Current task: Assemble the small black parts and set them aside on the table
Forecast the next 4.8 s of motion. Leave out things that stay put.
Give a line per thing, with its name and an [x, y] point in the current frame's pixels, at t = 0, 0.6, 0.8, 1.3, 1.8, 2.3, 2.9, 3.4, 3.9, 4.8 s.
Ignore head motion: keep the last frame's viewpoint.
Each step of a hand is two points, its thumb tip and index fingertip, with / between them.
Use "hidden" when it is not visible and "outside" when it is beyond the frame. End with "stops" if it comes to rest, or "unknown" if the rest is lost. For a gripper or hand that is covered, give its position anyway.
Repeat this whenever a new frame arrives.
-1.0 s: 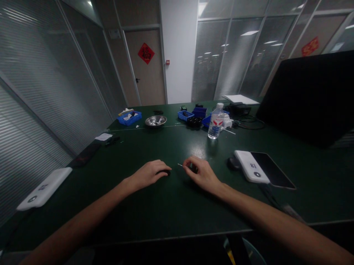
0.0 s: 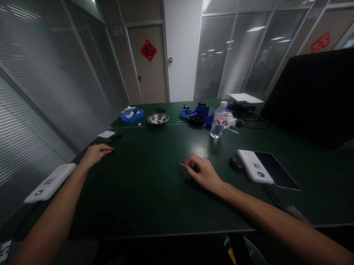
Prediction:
small black plastic part: [110, 151] [111, 151] [110, 151] [111, 151] [111, 152] [137, 150] [177, 174] [173, 170] [174, 173] [178, 175]
small black-handled screwdriver: [190, 166] [190, 166] [190, 166] [190, 166] [190, 166] [189, 168] [187, 171] stops
left hand: [114, 151]/[113, 150] [111, 151]/[113, 150] [111, 152]/[113, 151] [111, 153]/[113, 152] [111, 153]/[112, 152] [135, 152]/[137, 150] [175, 177]/[178, 177] [172, 173]/[176, 169] [174, 176]/[179, 172] [176, 176]/[181, 172]
right hand: [188, 168]/[186, 167] [188, 168]/[186, 167] [188, 168]/[186, 168] [188, 168]/[186, 168] [188, 168]/[186, 168] [187, 169]/[185, 169] [186, 172]/[184, 172] [186, 175]/[184, 174] stops

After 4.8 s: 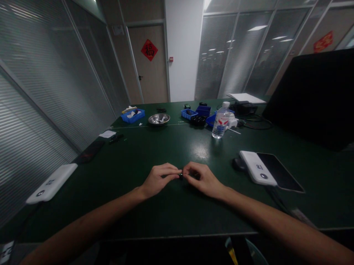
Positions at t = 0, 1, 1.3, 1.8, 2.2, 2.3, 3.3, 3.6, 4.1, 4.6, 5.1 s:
small black plastic part: [180, 176] [176, 179] [174, 179] [171, 175] [171, 175] [171, 175] [168, 170] [134, 155] [115, 151] hidden hidden
small black-handled screwdriver: [190, 174] [189, 176] [195, 168] [194, 168] [195, 169] [194, 168] [195, 161] [194, 162] [194, 163] [194, 163] [192, 166]
left hand: [178, 178]/[183, 173] [177, 182]/[184, 167] [176, 184]/[179, 179] [173, 168]/[178, 166] [176, 169]/[175, 168] [175, 169]/[174, 169] [165, 172]/[173, 167] [134, 157]/[138, 155] [117, 153]/[120, 151] stops
right hand: [186, 176]/[185, 176] [189, 177]/[188, 176] [194, 169]/[194, 169] [194, 170]/[193, 169] [194, 171]/[193, 170] [194, 171]/[193, 170] [193, 163]/[193, 161] [192, 164]/[192, 162] [192, 164]/[192, 163] [192, 165]/[191, 163] [191, 168]/[190, 166]

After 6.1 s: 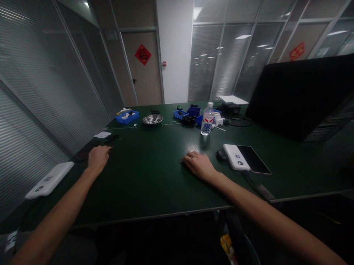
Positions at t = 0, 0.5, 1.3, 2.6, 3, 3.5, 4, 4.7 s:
small black plastic part: hidden hidden hidden [107, 150] [107, 150] [108, 153] [167, 156] [164, 156]
small black-handled screwdriver: [185, 161] [185, 161] [190, 161] [192, 136] [191, 135] [176, 150] [176, 158] [176, 159]
left hand: [109, 152]/[113, 149] [109, 151]/[112, 148] [110, 151]/[112, 148] [249, 252]/[251, 249] [173, 190]/[173, 190] [111, 154]/[111, 152] [169, 160]/[171, 158] [167, 161]/[169, 160]
right hand: [186, 162]/[185, 162] [186, 163]/[184, 162] [197, 167]/[192, 160] [189, 134]/[192, 135] [188, 134]/[190, 134] [176, 153]/[176, 152] [177, 160]/[174, 159] [176, 161]/[172, 160]

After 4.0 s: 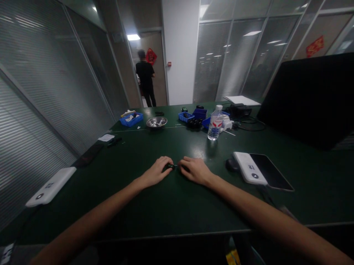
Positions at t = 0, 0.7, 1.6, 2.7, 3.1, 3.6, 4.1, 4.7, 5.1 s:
small black plastic part: [171, 166] [167, 166] [169, 171] [172, 171] [172, 171] [171, 174] [168, 165] [112, 154] hidden
small black-handled screwdriver: [181, 166] [180, 168] [181, 170] [184, 168] [183, 169] [190, 161] stops
left hand: [173, 168]/[175, 166] [171, 170]/[173, 168] [170, 173]/[176, 169] [175, 176]/[179, 168] [174, 176]/[180, 168] [175, 177]/[174, 174] [170, 169]/[172, 166] [113, 156]/[114, 153] [116, 155]/[117, 153]
right hand: [182, 168]/[179, 166] [181, 170]/[176, 169] [180, 173]/[179, 173] [181, 171]/[180, 170] [183, 172]/[182, 170] [189, 163]/[190, 163] stops

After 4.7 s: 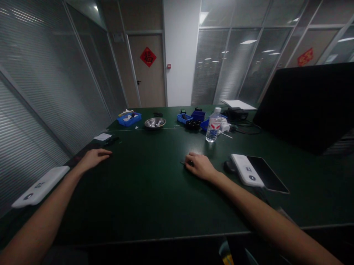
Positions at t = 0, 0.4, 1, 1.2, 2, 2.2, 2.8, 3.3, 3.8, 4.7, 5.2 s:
small black plastic part: [108, 155] hidden hidden hidden hidden hidden hidden [105, 155] [114, 154] [131, 154] [173, 174]
small black-handled screwdriver: [188, 163] [188, 163] [188, 163] [188, 163] [187, 163] [188, 163] [188, 163] [188, 163] [187, 162] [187, 165] [186, 172]
left hand: [109, 157]/[110, 153] [112, 156]/[113, 153] [110, 156]/[113, 155] [109, 156]/[113, 153] [105, 157]/[111, 153] [106, 154]/[108, 151] [105, 155]/[106, 152] [105, 154]/[106, 153] [106, 155]/[107, 156] [129, 156]/[130, 154] [173, 176]/[172, 175]
right hand: [187, 165]/[187, 165] [187, 166]/[187, 165] [187, 166]/[187, 165] [187, 165]/[187, 165] [187, 165]/[187, 165] [187, 166]/[187, 165] [187, 165]/[187, 165] [187, 165]/[187, 165] [187, 166]/[187, 165] [185, 166]/[186, 165] [185, 174]/[184, 174]

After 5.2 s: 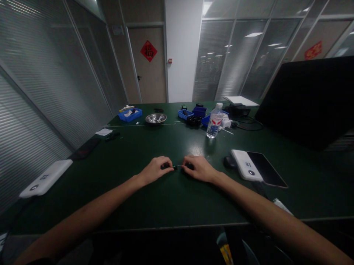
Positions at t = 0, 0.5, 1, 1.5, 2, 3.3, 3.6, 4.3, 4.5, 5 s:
small black plastic part: [174, 168] [173, 168] [174, 170] [176, 169] [176, 168] [174, 169] [152, 157] [104, 148] stops
left hand: [173, 170]/[172, 169] [172, 170]/[176, 167] [172, 171]/[177, 168] [173, 171]/[178, 168] [174, 170]/[178, 167] [174, 174]/[180, 171] [150, 161]/[156, 155] [106, 147]/[106, 147] stops
right hand: [185, 168]/[184, 168] [184, 169]/[183, 169] [182, 170]/[182, 171] [182, 170]/[181, 171] [181, 169]/[180, 170] [186, 161]/[187, 162] stops

